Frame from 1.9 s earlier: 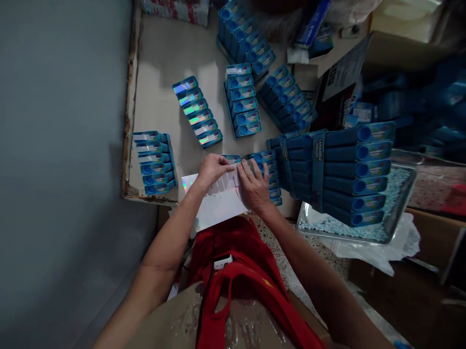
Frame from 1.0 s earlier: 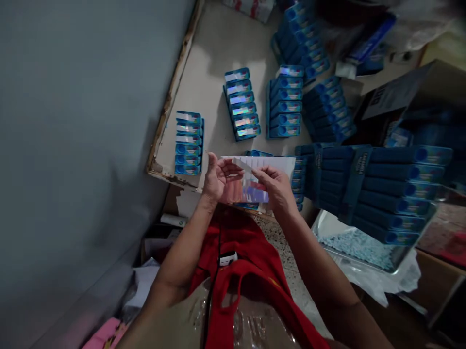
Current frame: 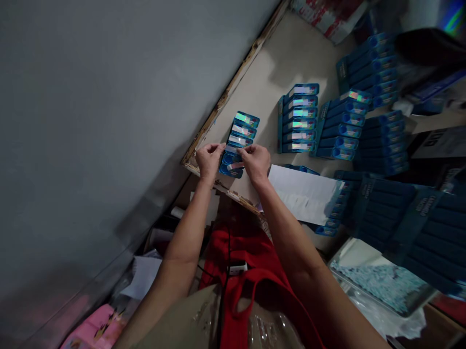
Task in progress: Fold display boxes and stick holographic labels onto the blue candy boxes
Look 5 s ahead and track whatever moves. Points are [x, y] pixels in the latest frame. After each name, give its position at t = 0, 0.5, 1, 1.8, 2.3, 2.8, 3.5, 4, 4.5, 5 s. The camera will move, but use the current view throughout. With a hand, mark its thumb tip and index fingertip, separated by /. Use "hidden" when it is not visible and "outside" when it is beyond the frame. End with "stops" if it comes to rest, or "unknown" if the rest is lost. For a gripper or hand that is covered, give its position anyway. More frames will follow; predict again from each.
holographic label sheet with white backing: [303, 194] [303, 194] [303, 194] [303, 194] [303, 194] [303, 194] [295, 191] [315, 192] [307, 194] [307, 194]
holographic label strip: [236, 166] [236, 164] [239, 163] [231, 165] [230, 159] [233, 155] stops
holographic label strip: hidden hidden hidden hidden hidden hidden hidden [429, 227] [338, 203] [228, 172]
left hand: [225, 143]/[224, 147] [226, 140]/[224, 146] [229, 142]/[224, 147] [227, 158]/[223, 164] [225, 153]/[219, 159] unknown
right hand: [239, 149]/[240, 154] [239, 149]/[240, 153] [239, 148]/[248, 152] [234, 162]/[245, 156] [236, 159]/[244, 151] [247, 158]/[252, 150] [339, 184]/[331, 175] [385, 214]/[375, 221] [335, 208]/[331, 213] [236, 170]/[237, 174]

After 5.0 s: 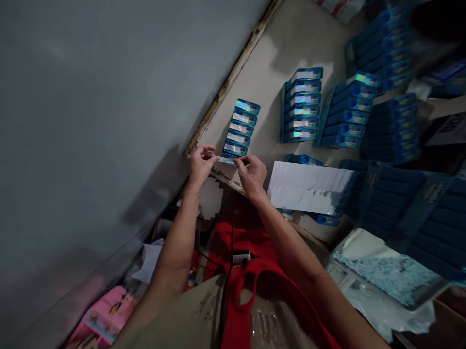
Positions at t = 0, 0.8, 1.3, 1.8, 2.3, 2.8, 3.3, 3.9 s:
holographic label sheet with white backing: [309, 188] [309, 188] [309, 188] [309, 188] [308, 179] [305, 169] [301, 168] [305, 173]
display pack of blue candy boxes: [302, 106] [302, 106] [302, 94] [272, 113] [246, 129] stops
holographic label strip: [227, 160] [222, 114] stops
left hand: [219, 158]/[214, 151] [212, 146]/[216, 153] [228, 128]/[215, 127] [241, 113]/[231, 91] [319, 163]/[320, 153] [328, 153]/[325, 153] [270, 159]/[259, 153] [279, 166]/[267, 151]
right hand: [235, 158]/[237, 163] [232, 154]/[246, 144] [294, 102]/[300, 93] unknown

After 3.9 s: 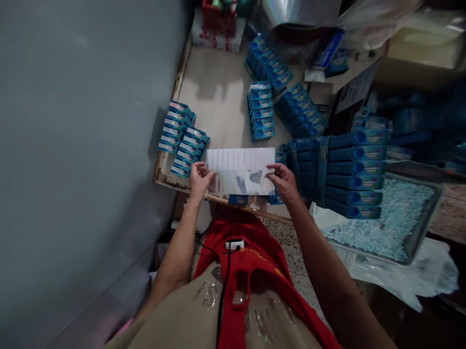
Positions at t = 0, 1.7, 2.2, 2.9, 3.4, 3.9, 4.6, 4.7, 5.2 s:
holographic label sheet with white backing: [240, 172] [239, 217] [213, 204] [218, 197] [222, 191] [249, 174] [256, 174] [254, 174] [199, 139]
left hand: [216, 173]/[204, 165] [235, 197]/[247, 207] [200, 186]/[199, 186] [193, 174]/[193, 175] [196, 166]/[198, 168] [218, 152]/[218, 159] [224, 158]/[224, 163] [224, 156]/[224, 163] [165, 118]/[166, 124]

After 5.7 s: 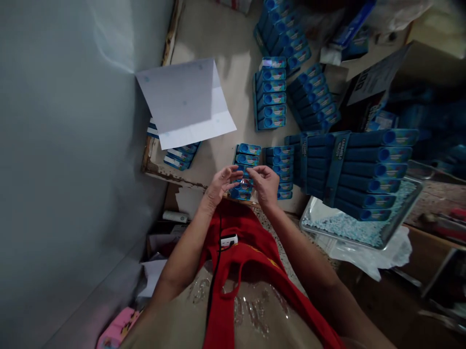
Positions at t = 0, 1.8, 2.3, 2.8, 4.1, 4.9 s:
holographic label sheet with white backing: [188, 103] [188, 103] [188, 103] [188, 103] [188, 103] [196, 138]
holographic label strip: [244, 172] [243, 147] stops
holographic label strip: [245, 182] [247, 165] [251, 163] [249, 164] [243, 163] [244, 160]
left hand: [232, 169]/[238, 169] [240, 145]/[234, 148] [242, 145]/[233, 151] [251, 164]/[244, 162] [224, 153]/[220, 156] [173, 108]/[164, 106]
right hand: [248, 168]/[252, 172] [250, 146]/[252, 151] [250, 148]/[260, 151] [254, 148]/[262, 153] [251, 160]/[258, 159] [191, 101]/[181, 92]

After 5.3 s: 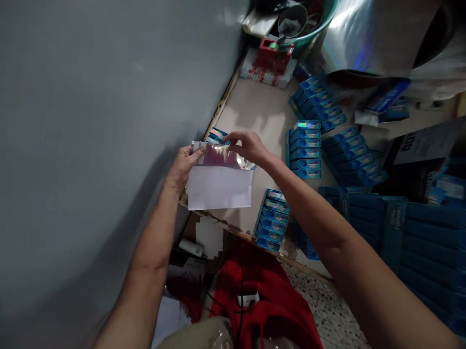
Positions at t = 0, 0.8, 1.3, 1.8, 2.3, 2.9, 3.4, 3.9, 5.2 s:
holographic label sheet with white backing: [221, 175] [227, 183] [231, 157] [250, 144] stops
holographic label strip: hidden hidden [237, 189] [273, 221] [277, 215] [278, 213] [281, 219] [280, 222] [282, 215]
holographic label strip: hidden hidden [242, 210] hidden hidden hidden hidden hidden [290, 232]
left hand: [208, 146]/[207, 151] [207, 154]/[210, 162] [216, 136]/[200, 128] [273, 216]/[265, 213] [274, 211]/[267, 212] [272, 208]/[264, 209] [277, 215]/[264, 214] [277, 218]/[265, 217] [269, 209]/[260, 209]
right hand: [229, 149]/[223, 144] [218, 172]/[207, 161] [244, 195]/[245, 198] [276, 228]/[276, 230] [285, 215]/[282, 218] [289, 213]/[289, 218] [280, 232]/[281, 212] [288, 223]/[286, 226] [290, 211]/[297, 220]

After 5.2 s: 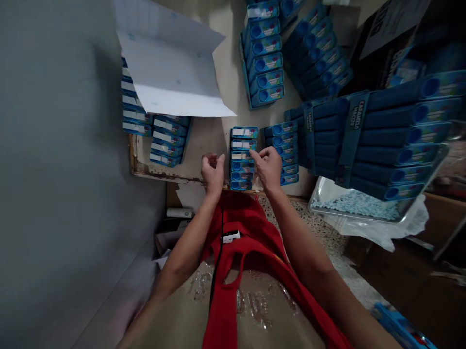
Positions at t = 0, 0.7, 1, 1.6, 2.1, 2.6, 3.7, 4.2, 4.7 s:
holographic label sheet with white backing: [173, 61] [173, 61] [173, 61] [173, 61] [176, 86] [149, 106] [150, 131] [148, 114] [148, 114]
holographic label strip: [252, 171] [236, 170] stops
holographic label strip: hidden hidden hidden hidden hidden hidden [167, 141] [230, 184] [239, 190]
left hand: [227, 154]/[219, 158] [231, 169]/[227, 174] [230, 165]/[226, 170] [203, 132]/[200, 133] [162, 55]/[150, 44] [112, 52]/[119, 50] [115, 86]/[106, 67] [227, 179]/[219, 180] [237, 187]/[231, 187]
right hand: [248, 149]/[257, 157] [244, 166]/[255, 166] [242, 163]/[252, 164] [244, 167]/[251, 163] [250, 179]/[249, 180] [154, 40]/[125, 16] [174, 150]/[181, 153] [235, 188]/[239, 190] unknown

